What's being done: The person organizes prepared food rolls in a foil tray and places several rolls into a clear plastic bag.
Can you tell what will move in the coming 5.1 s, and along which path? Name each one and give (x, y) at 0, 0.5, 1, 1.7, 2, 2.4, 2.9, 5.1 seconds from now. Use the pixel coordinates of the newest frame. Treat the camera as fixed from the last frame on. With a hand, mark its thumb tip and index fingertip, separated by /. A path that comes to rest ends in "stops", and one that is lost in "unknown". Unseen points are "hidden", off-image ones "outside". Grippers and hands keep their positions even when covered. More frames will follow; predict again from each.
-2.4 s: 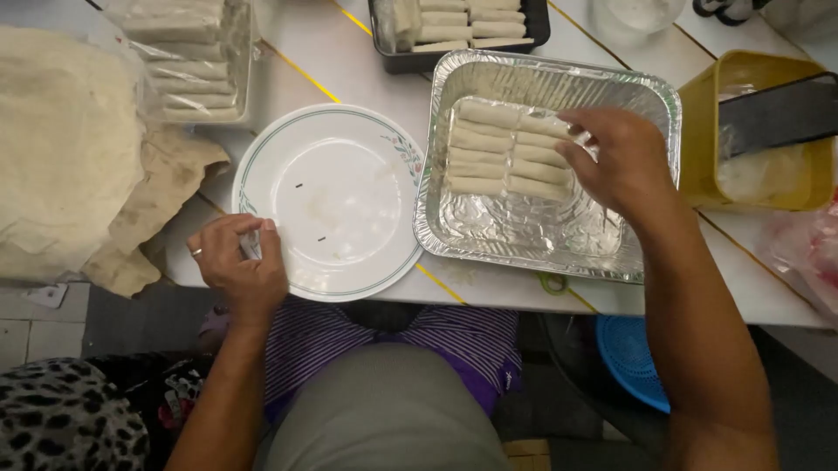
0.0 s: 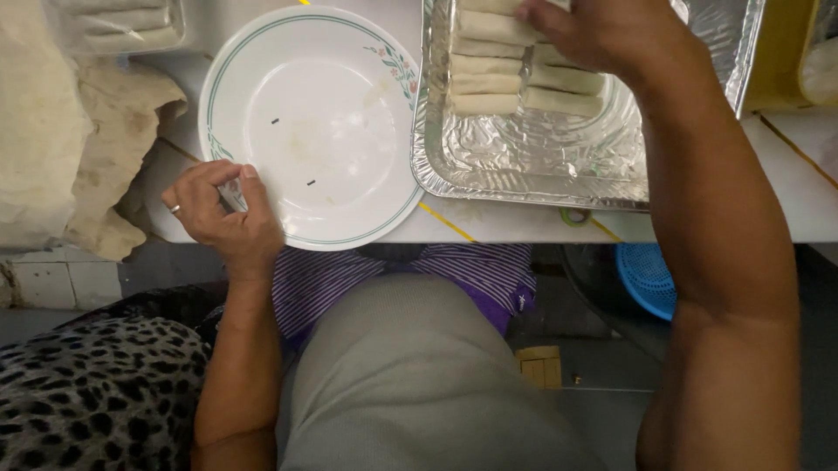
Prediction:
pale wrapped spring roll: hidden hidden (552, 28) (566, 84) (568, 85) (568, 85) (568, 85) outside

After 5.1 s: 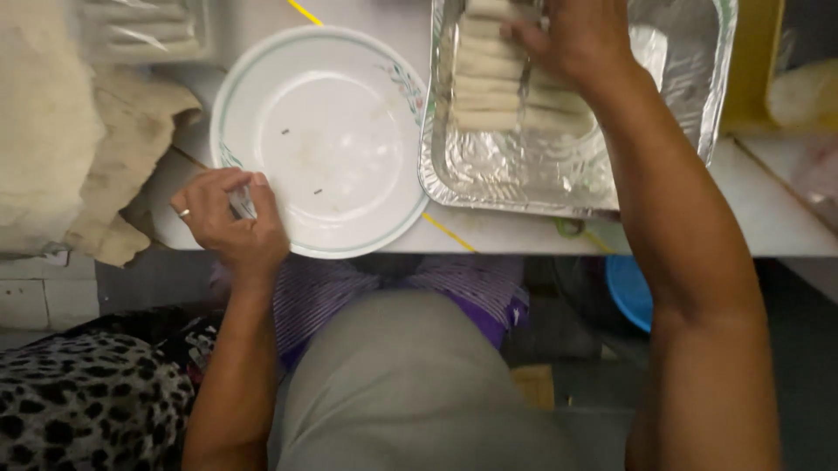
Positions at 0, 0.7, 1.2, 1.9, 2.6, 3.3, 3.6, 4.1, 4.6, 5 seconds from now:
left hand: (250, 177)/(248, 180) (250, 185)/(249, 189) (250, 185)/(249, 188) (256, 184)/(252, 194) (258, 181)/(252, 191) (248, 174)/(242, 181) (249, 178)/(241, 184) (248, 191)/(238, 196) (251, 188)/(245, 195) (253, 186)/(247, 194)
right hand: (511, 29)/(527, 3) (587, 32)/(584, 3) (571, 33)/(563, 3) (554, 42)/(536, 12) (571, 41)/(552, 8) (718, 148)/(732, 137) (751, 172)/(775, 153) (754, 216)/(761, 171) (766, 199)/(764, 151) (771, 201)/(769, 155)

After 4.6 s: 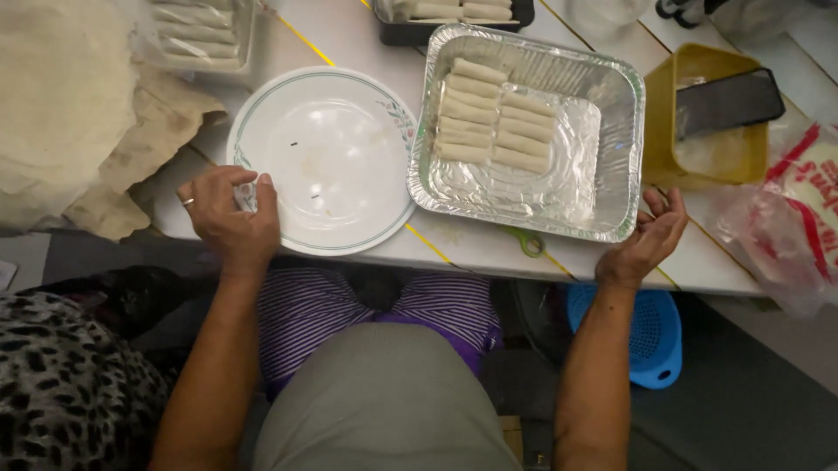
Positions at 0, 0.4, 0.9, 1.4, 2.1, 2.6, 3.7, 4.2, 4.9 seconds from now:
pale wrapped spring roll: (479, 72) (479, 72) (479, 72) (479, 72) (474, 75) (476, 77) (546, 90) (550, 93) (551, 95)
right hand: (677, 219)/(673, 189) (682, 223)/(678, 193) (686, 223)/(679, 200) (520, 92)/(520, 75) (484, 80)/(483, 71) (479, 83)/(485, 70) (552, 94)/(557, 90) (557, 97)/(560, 96) (560, 98)/(561, 97)

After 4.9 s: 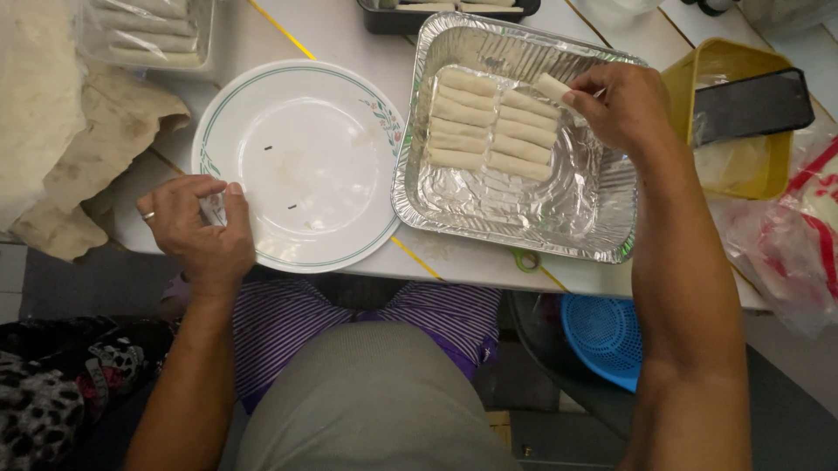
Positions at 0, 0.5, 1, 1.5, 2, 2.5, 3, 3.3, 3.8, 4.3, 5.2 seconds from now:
pale wrapped spring roll: (558, 90) (538, 93) stops
pale wrapped spring roll: outside outside outside outside outside outside outside outside outside outside (465, 54)
right hand: (568, 96)/(568, 94) (548, 94)/(548, 91) (541, 96)/(542, 89) (571, 68)/(567, 59) (590, 72)/(587, 63) (577, 75)/(567, 60) (557, 21)/outside outside outside outside (479, 74)/(466, 46)

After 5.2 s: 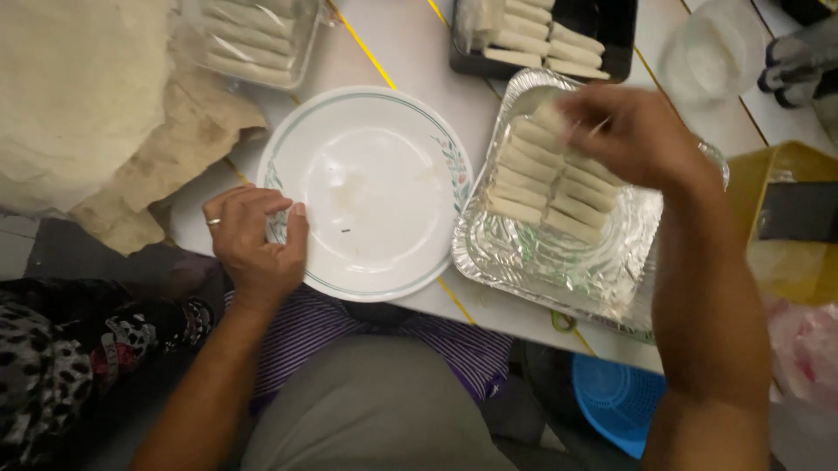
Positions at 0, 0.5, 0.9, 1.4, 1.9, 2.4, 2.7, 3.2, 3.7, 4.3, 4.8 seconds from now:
pale wrapped spring roll: (555, 118) (517, 188) (525, 202) (524, 197) (609, 157) (606, 157) (609, 162) (611, 164) (609, 161) stops
right hand: (564, 139)/(554, 108) (527, 207)/(521, 186) (532, 212)/(529, 190) (539, 213)/(538, 192) (620, 176)/(624, 162) (604, 174)/(610, 158) (611, 176)/(625, 154) (639, 176)/(649, 153) (618, 175)/(628, 159) (663, 122)/(674, 113) (599, 48)/(594, 31)

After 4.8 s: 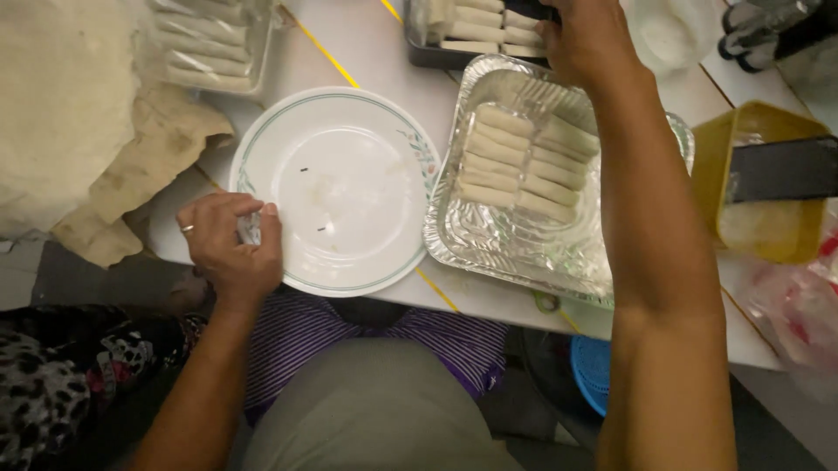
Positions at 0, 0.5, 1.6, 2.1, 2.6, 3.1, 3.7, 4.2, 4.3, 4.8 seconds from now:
pale wrapped spring roll: (524, 22) (519, 21) (533, 11) (535, 22) (570, 80) (548, 215) stops
right hand: (549, 23)/(543, 8) (529, 26)/(530, 37) (532, 23)/(533, 10) (534, 31)/(531, 16) (566, 93)/(574, 65) (548, 225)/(544, 208) (550, 226)/(563, 187) (649, 234)/(682, 185) (630, 237)/(658, 187) (551, 235)/(558, 211)

